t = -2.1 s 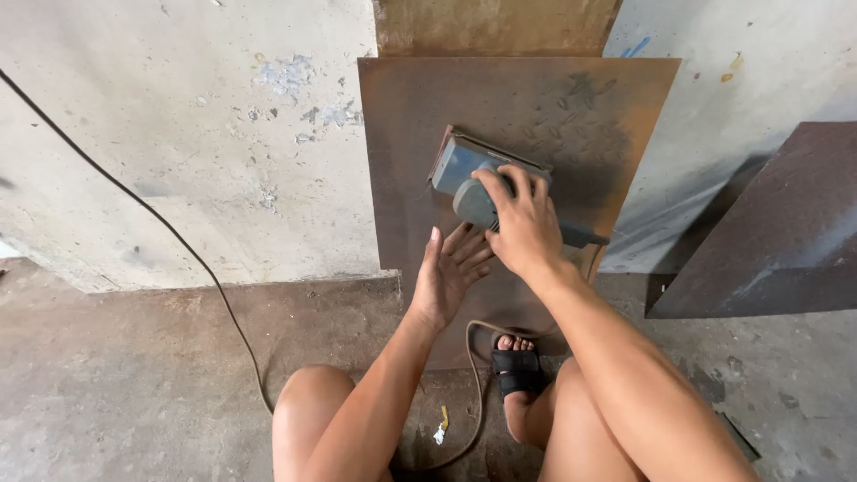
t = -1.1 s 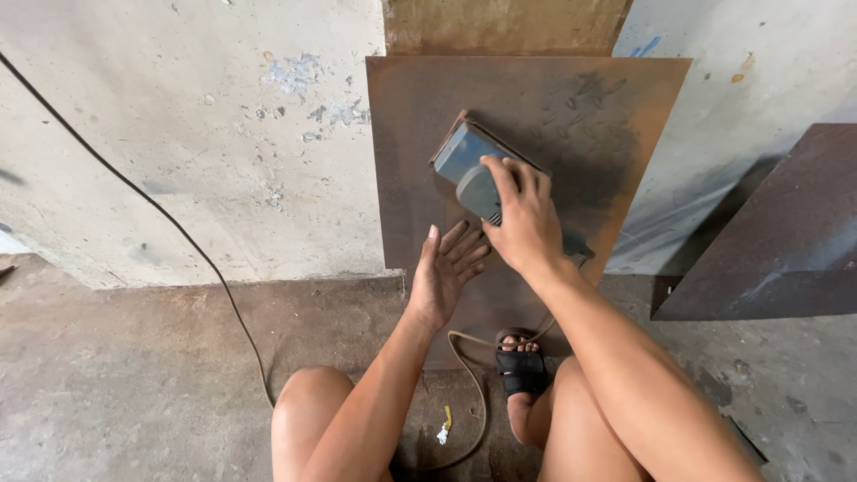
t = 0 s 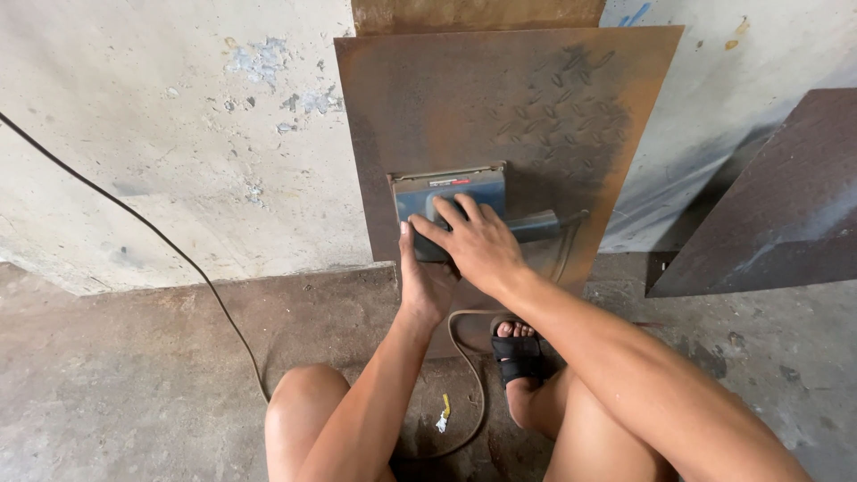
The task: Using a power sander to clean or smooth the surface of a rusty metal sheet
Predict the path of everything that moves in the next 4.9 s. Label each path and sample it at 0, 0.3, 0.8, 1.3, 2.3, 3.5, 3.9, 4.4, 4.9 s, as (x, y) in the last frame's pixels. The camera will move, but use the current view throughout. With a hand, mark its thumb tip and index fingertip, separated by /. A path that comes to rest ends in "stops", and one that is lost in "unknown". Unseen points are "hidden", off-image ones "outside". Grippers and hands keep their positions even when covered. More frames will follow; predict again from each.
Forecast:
blue corded power sander: (453, 217) (452, 191) (466, 150) (482, 149) (450, 226) (498, 156) (499, 156) (491, 200) (472, 275)
left hand: (393, 204)/(442, 223) (385, 184)/(445, 202) (402, 137)/(461, 153) (426, 127)/(472, 151) (389, 236)/(435, 226) (449, 137)/(486, 163) (452, 138)/(489, 157) (438, 182)/(479, 197) (429, 278)/(471, 283)
right hand: (453, 233)/(411, 214) (461, 214)/(411, 192) (475, 189)/(428, 143) (491, 195)/(445, 141) (461, 265)/(412, 235) (512, 199)/(466, 141) (511, 197)/(471, 138) (503, 238)/(473, 201) (487, 308)/(453, 283)

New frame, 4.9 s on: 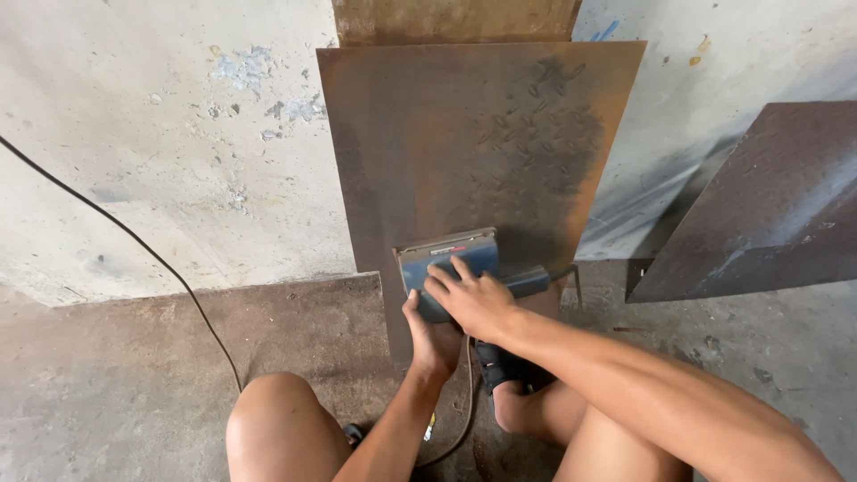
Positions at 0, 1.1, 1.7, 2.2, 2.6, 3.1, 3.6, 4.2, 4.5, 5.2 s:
blue corded power sander: (451, 274) (461, 132) (461, 126) (463, 151) (466, 171) (471, 153) (451, 161) (469, 147) (460, 163) (460, 162)
left hand: (407, 276)/(450, 283) (434, 107)/(452, 129) (426, 91)/(446, 125) (427, 120)/(443, 148) (434, 145)/(446, 173) (434, 114)/(449, 150) (399, 129)/(430, 158) (425, 108)/(447, 143) (408, 138)/(440, 162) (408, 132)/(443, 160)
right hand: (466, 308)/(432, 283) (470, 177)/(445, 119) (472, 170)/(446, 113) (471, 195)/(440, 146) (479, 206)/(447, 165) (490, 182)/(456, 139) (467, 187)/(425, 153) (484, 182)/(454, 135) (474, 181)/(437, 152) (473, 186)/(439, 152)

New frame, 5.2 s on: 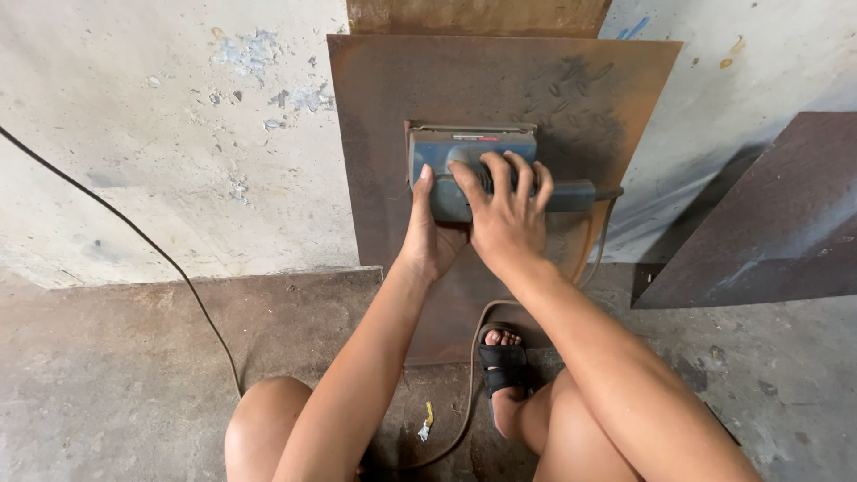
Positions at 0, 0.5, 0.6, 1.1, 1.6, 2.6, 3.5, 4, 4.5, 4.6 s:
blue corded power sander: (474, 175) (482, 166) (474, 164) (486, 161) (478, 158) (460, 140) (488, 160) (483, 160) (489, 162) (486, 152)
left hand: (420, 146)/(455, 171) (430, 127)/(461, 164) (419, 129)/(453, 165) (421, 175)/(451, 195) (458, 222)/(460, 140) (444, 172)/(446, 132) (459, 191)/(470, 141) (459, 189)/(475, 148) (461, 181)/(481, 153) (458, 171)/(484, 142)
right hand: (486, 200)/(452, 164) (490, 201)/(471, 151) (481, 200)/(461, 151) (494, 204)/(479, 152) (485, 174)/(469, 154) (479, 174)/(470, 127) (510, 186)/(507, 150) (511, 180)/(508, 148) (509, 193)/(516, 154) (513, 179)/(516, 143)

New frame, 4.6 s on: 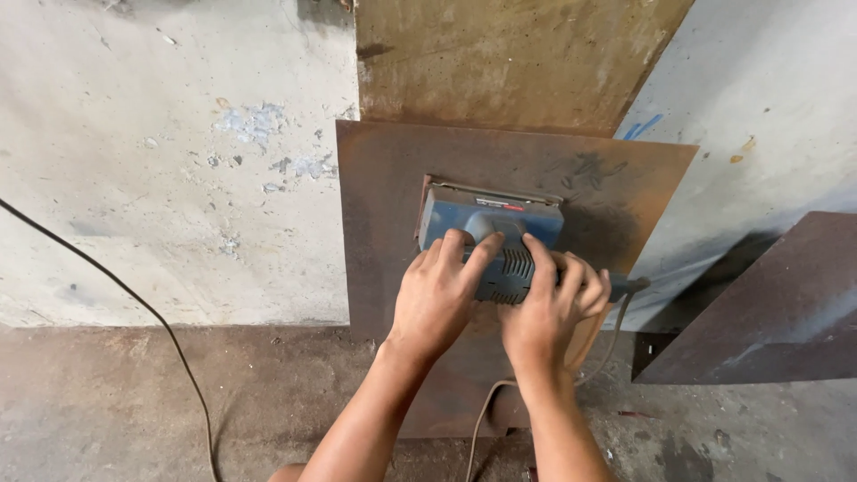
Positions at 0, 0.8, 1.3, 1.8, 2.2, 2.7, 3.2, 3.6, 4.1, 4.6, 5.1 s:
blue corded power sander: (494, 245) (495, 263) (484, 261) (493, 258) (492, 257) (481, 258) (477, 253) (477, 265) (473, 266) (475, 268) (502, 262)
left hand: (462, 262)/(493, 238) (465, 314)/(489, 256) (446, 314)/(484, 259) (458, 310)/(497, 257) (466, 304)/(495, 251) (464, 309)/(480, 253) (460, 313)/(465, 254) (465, 311)/(471, 261) (455, 317)/(470, 263) (454, 324)/(471, 261) (484, 314)/(509, 250)
right hand: (521, 271)/(528, 239) (537, 291)/(519, 256) (513, 278)/(506, 257) (518, 275)/(520, 255) (516, 290)/(521, 254) (509, 290)/(505, 251) (519, 300)/(592, 307) (529, 270)/(492, 279) (525, 266)/(489, 275) (521, 259)/(493, 320) (561, 263)/(521, 277)

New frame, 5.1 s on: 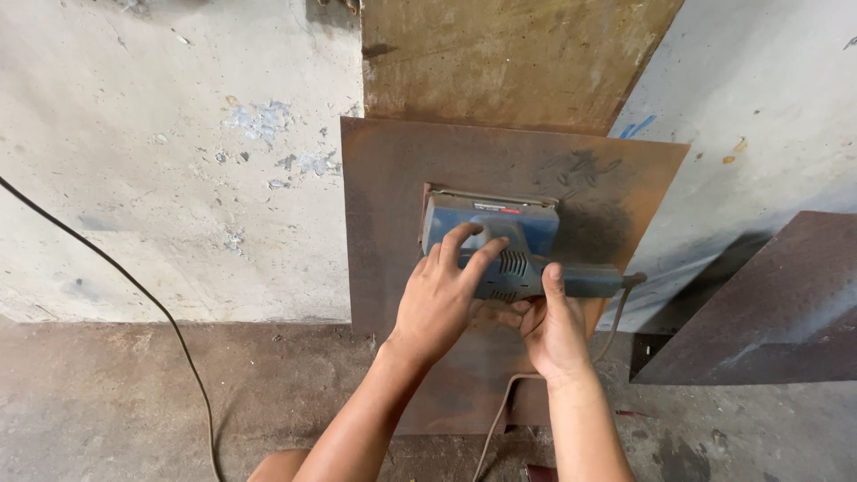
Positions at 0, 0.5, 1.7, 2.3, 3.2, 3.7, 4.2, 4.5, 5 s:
blue corded power sander: (498, 249) (501, 251) (510, 231) (485, 240) (490, 223) (495, 220) (508, 214) (499, 246) (483, 259)
left hand: (481, 301)/(505, 237) (488, 303)/(511, 241) (481, 282)/(513, 217) (463, 289)/(480, 224) (465, 273)/(488, 205) (470, 273)/(493, 205) (482, 261)/(514, 200) (477, 297)/(500, 234) (463, 308)/(476, 249)
right hand: (554, 249)/(517, 264) (556, 258)/(523, 273) (571, 235)/(525, 254) (534, 241)/(498, 262) (542, 224)/(500, 248) (546, 224)/(503, 244) (570, 226)/(518, 231) (552, 245)/(514, 259) (528, 259)/(499, 284)

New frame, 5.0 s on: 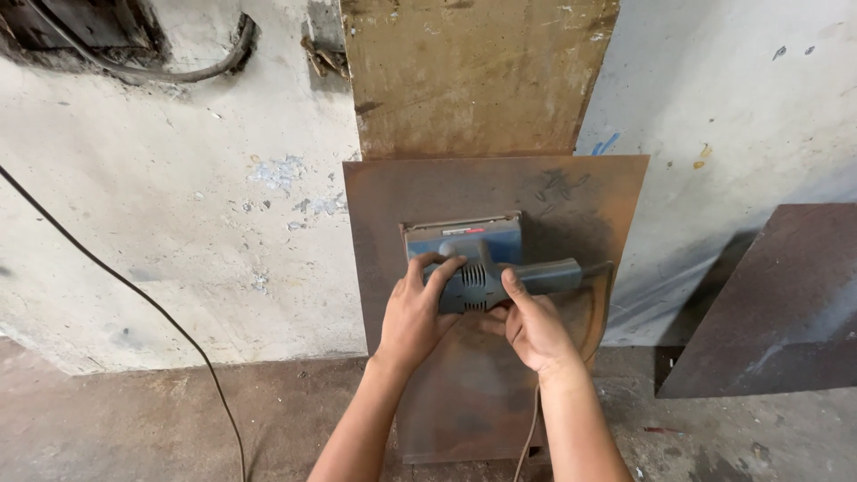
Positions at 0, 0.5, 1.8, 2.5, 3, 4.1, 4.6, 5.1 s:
blue corded power sander: (467, 265) (456, 266) (472, 261) (470, 272) (468, 278) (495, 273) (503, 266) (489, 270)
left hand: (457, 312)/(460, 257) (447, 313)/(446, 256) (457, 299)/(465, 250) (461, 322)/(455, 271) (461, 331)/(454, 276) (481, 321)/(487, 263) (485, 318)/(492, 255) (472, 322)/(478, 259)
right hand: (501, 259)/(483, 285) (489, 259)/(472, 288) (507, 258)/(480, 282) (491, 263)/(480, 294) (494, 276)/(482, 302) (535, 271)/(510, 287) (544, 271)/(518, 285) (527, 266)/(504, 286)

